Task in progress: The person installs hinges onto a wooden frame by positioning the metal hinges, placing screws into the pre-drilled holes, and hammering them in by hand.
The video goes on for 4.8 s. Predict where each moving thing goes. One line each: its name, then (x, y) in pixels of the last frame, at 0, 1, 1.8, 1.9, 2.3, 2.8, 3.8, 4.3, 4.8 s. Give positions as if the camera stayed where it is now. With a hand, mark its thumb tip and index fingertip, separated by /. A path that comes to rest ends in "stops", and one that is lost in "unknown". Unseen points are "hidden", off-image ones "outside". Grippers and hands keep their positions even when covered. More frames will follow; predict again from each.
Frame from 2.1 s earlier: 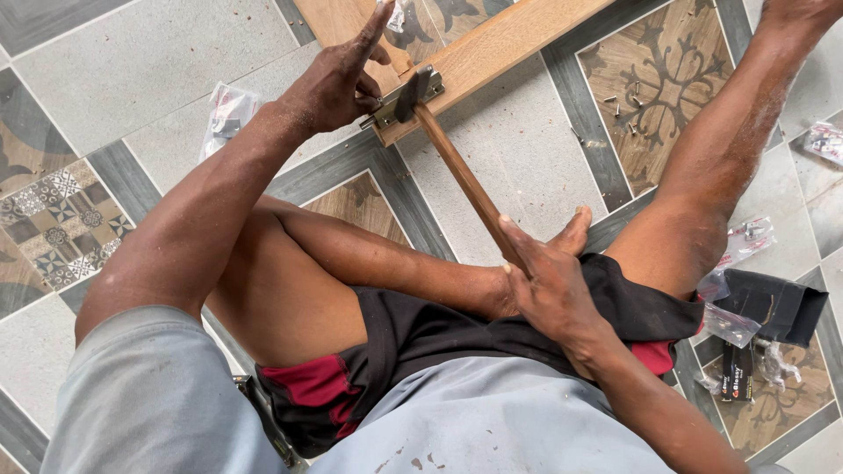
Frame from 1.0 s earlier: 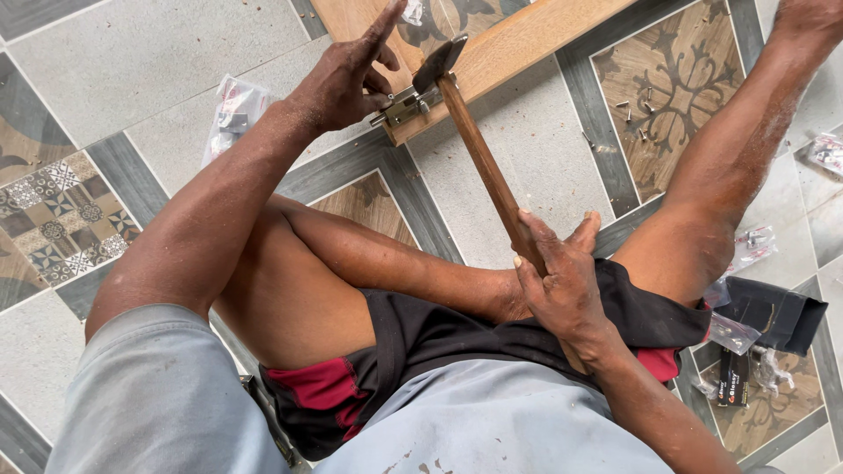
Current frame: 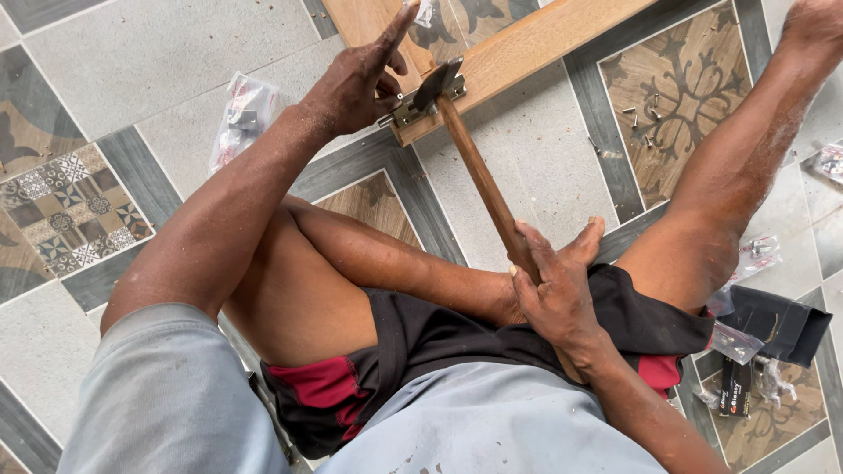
wooden-handled hammer: (491, 198) (484, 171) (507, 152) (490, 176) (483, 180) (512, 152) (481, 176) (481, 174) (596, 110)
wooden frame: (514, 50) (514, 50) (514, 50) (514, 50) (514, 50) (514, 50) (514, 50) (514, 50) (505, 35)
metal slide bolt latch: (425, 101) (430, 97) (428, 94) (425, 95) (426, 94) (423, 94) (421, 90) (420, 87) (417, 78)
left hand: (392, 91)/(410, 9) (396, 90)/(405, 10) (392, 90)/(404, 11) (391, 89)/(402, 9) (393, 90)/(403, 4) (387, 87)/(394, 4) (385, 116)/(371, 125) (384, 114)/(372, 124) (394, 123)/(369, 117)
right hand: (517, 269)/(521, 220) (511, 255)/(517, 212) (530, 249)/(552, 203) (515, 256)/(523, 209) (505, 251)/(506, 207) (523, 243)/(540, 192) (510, 260)/(522, 212) (504, 253)/(518, 207) (561, 225)/(615, 178)

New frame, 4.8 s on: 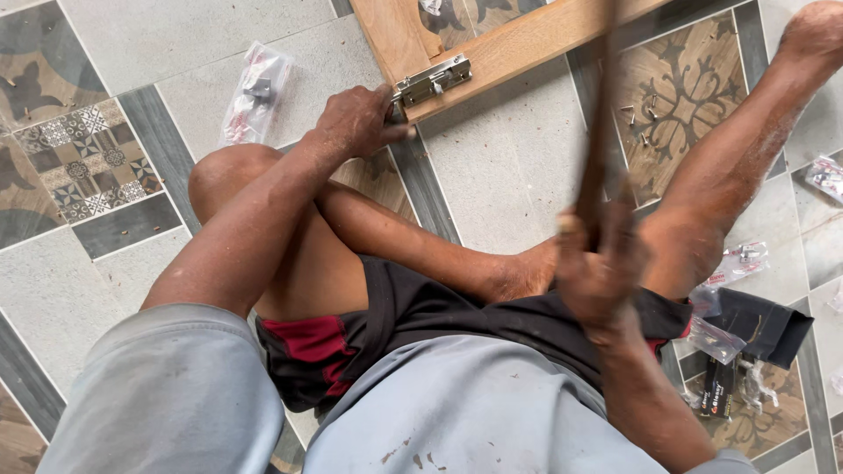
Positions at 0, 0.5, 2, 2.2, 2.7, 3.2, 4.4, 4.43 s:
wooden-handled hammer: (603, 118) (562, 117) (518, 124) (540, 148) (515, 188) (509, 178) (478, 167) (478, 167)
wooden frame: (520, 43) (517, 42) (523, 39) outside outside outside outside outside
metal slide bolt latch: (432, 82) (430, 80) (424, 77) (400, 10) outside outside outside outside
left hand: (407, 123)/(383, 116) (407, 122)/(382, 103) (398, 119)/(367, 100) (377, 62)/(345, 43) (417, 0)/outside outside (511, 163)/(542, 135) (510, 164)/(541, 137)
right hand: (564, 227)/(618, 183) (534, 223)/(576, 184) (520, 231)/(549, 191) (537, 248)/(567, 201) (522, 249)/(534, 204) (534, 226)/(542, 190) (513, 159)/(517, 145) (512, 160)/(516, 146)

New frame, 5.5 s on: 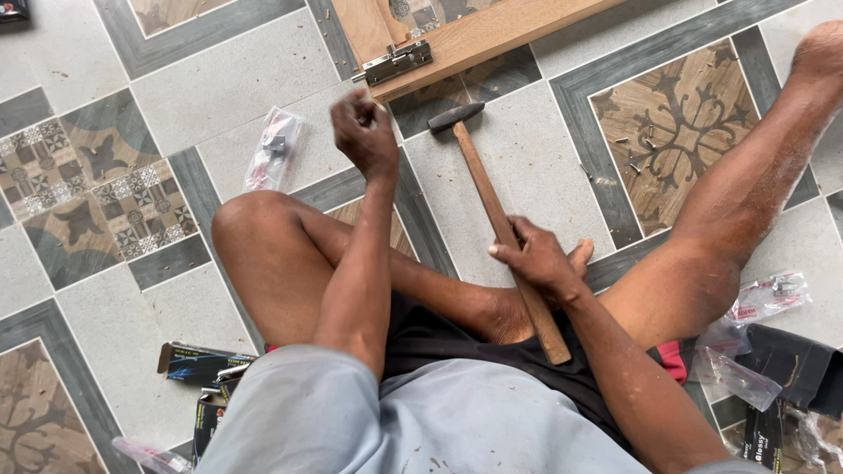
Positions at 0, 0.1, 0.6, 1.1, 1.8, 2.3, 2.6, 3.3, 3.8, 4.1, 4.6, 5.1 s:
wooden-handled hammer: (498, 221) (498, 218) (491, 215) (454, 151) (435, 152) (460, 151) (501, 71) (464, 133) (466, 139) (619, 102) (481, 134) (472, 141)
left hand: (375, 106)/(369, 98) (369, 87)/(355, 78) (368, 84)/(358, 72) (375, 79)/(356, 73) (376, 75)/(354, 66) (364, 73)/(345, 63) (362, 69)/(344, 72) (375, 71)/(372, 81) (377, 73)/(375, 83) (381, 73)/(376, 81) (389, 77)/(383, 86) (382, 80)/(382, 84)
right hand: (492, 249)/(507, 220) (490, 255)/(503, 224) (494, 260)/(500, 227) (487, 219)/(483, 171) (475, 210)/(464, 170) (491, 221)/(494, 176) (511, 193)/(524, 153) (501, 199)/(513, 193) (502, 198)/(515, 196) (515, 189)/(524, 189) (510, 195)/(523, 192) (509, 204)/(524, 198)

